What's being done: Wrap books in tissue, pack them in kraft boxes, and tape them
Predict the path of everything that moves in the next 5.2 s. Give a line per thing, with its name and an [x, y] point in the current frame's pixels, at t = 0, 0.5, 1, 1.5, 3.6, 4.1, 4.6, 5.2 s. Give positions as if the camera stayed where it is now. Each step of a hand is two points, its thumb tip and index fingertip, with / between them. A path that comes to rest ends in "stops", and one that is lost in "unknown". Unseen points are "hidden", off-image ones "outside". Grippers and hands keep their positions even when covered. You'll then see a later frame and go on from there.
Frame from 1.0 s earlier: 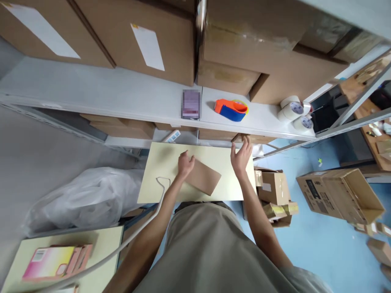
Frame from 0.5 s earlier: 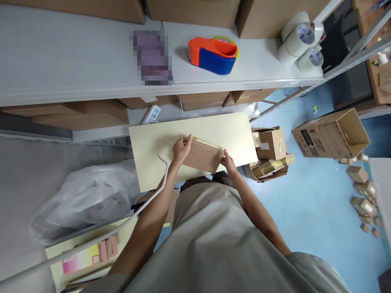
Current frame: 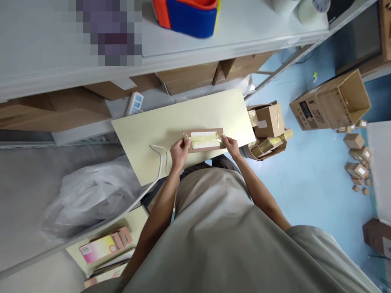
small taped kraft box with white label: [204, 140] [202, 143] [217, 139] [204, 143] [240, 149] [240, 149] [240, 149] [236, 147]
left hand: [190, 139]/[189, 144] [191, 143]/[190, 148] [208, 150]/[207, 144] [219, 152]/[217, 151] [250, 167]/[249, 163] [250, 173]/[249, 169] [246, 160]/[245, 158] unknown
right hand: [223, 135]/[224, 145] [218, 141]/[224, 147] [236, 149]/[234, 146] [243, 144]/[242, 141] unknown

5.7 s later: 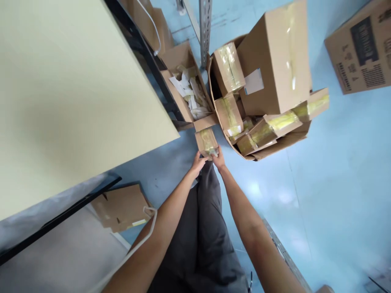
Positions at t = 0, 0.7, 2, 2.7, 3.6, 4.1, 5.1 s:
small taped kraft box with white label: [207, 142] [251, 161] [260, 90] hidden hidden hidden hidden
left hand: [211, 156]/[207, 149] [260, 207]/[245, 177] [271, 147]/[258, 144] unknown
right hand: [210, 154]/[217, 144] [269, 190]/[269, 167] [279, 126]/[266, 120] unknown

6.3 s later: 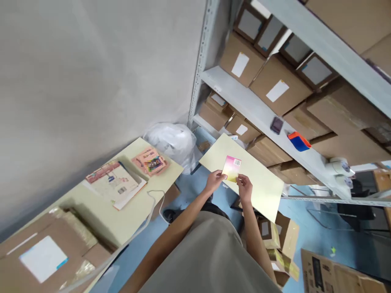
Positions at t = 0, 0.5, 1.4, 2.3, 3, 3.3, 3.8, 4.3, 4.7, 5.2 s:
small pink and yellow book: [232, 168] [268, 159] [264, 157] [267, 160] [269, 159] [269, 161] [268, 158] [275, 162] [266, 156] [245, 157]
left hand: [227, 175]/[225, 176] [271, 167]/[270, 164] [271, 157]/[269, 158] [274, 158]/[269, 158] [276, 157]/[273, 156] [276, 156]/[275, 154] [279, 153]/[274, 155] [288, 166]/[291, 169] [280, 153]/[274, 150] [261, 152]/[255, 151]
right hand: [236, 177]/[237, 176] [273, 163]/[268, 161] [278, 160]/[278, 154] [283, 162]/[278, 160] [288, 164]/[285, 161] [290, 163]/[283, 161] [292, 160]/[280, 163] [279, 160]/[275, 160] [283, 159]/[279, 161] [264, 165]/[261, 166]

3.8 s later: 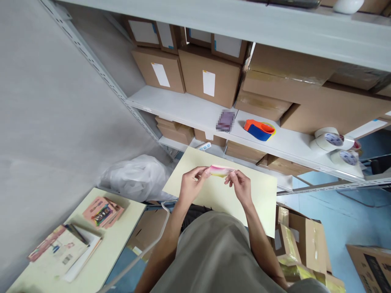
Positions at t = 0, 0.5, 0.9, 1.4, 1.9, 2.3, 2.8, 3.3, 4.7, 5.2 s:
small pink and yellow book: [220, 171] [232, 171] [218, 168] [190, 180] [195, 177] [192, 166] stops
white tissue sheet: hidden hidden hidden hidden hidden hidden [136, 172] [129, 171] [98, 178] [128, 168]
left hand: [209, 170]/[211, 170] [227, 184]/[233, 186] [209, 169]/[208, 164] [192, 173]/[194, 170] [185, 176]/[186, 171] [180, 165]/[178, 160] [140, 178]/[137, 178] [135, 181]/[136, 180] [86, 188]/[96, 191] [121, 168]/[128, 171]
right hand: [233, 172]/[227, 177] [222, 174]/[223, 174] [223, 173]/[226, 174] [195, 193]/[190, 196] [196, 174]/[198, 178] [190, 165]/[198, 164] [150, 173]/[155, 174] [139, 172]/[145, 172] [126, 171]/[137, 169] [135, 165]/[142, 166]

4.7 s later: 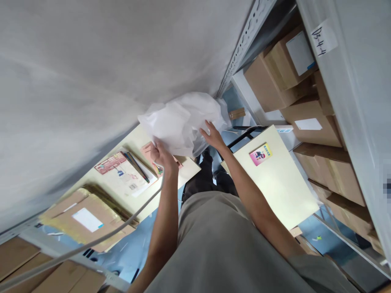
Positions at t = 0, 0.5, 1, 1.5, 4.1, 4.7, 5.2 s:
white tissue sheet: [173, 129] [223, 148] [298, 194] [303, 218] [282, 189] [281, 194] [279, 192]
left hand: [158, 138]/[164, 140] [219, 149]/[217, 146] [282, 181]/[273, 178] [293, 197]/[286, 195] [260, 151]/[255, 152] [271, 177]/[268, 176] [266, 176]/[264, 175]
right hand: [198, 125]/[203, 118] [229, 146]/[225, 136] [316, 200]/[302, 202] [325, 227]/[312, 222] [302, 204]/[298, 200] [289, 206]/[286, 205] [281, 200]/[280, 194]

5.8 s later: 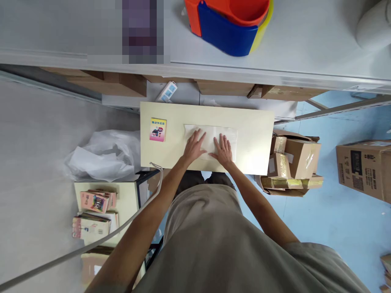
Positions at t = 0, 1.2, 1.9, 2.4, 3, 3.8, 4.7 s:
small pink and yellow book: [158, 129] [158, 129] [154, 132] [206, 142] [215, 144] stops
white tissue sheet: [211, 142] [209, 142] [211, 143] [211, 143] [211, 143] [206, 141] [202, 139]
left hand: [207, 150]/[203, 132] [200, 150]/[199, 131] [151, 132]/[151, 138] [202, 142]/[202, 145] [210, 146]/[209, 147] [209, 146]/[208, 146] [212, 148]/[212, 148]
right hand: [209, 153]/[215, 138] [211, 151]/[216, 135] [159, 142]/[157, 137] [212, 148]/[212, 146] [226, 150]/[225, 149] [223, 150]/[225, 145] [218, 135]/[219, 129]

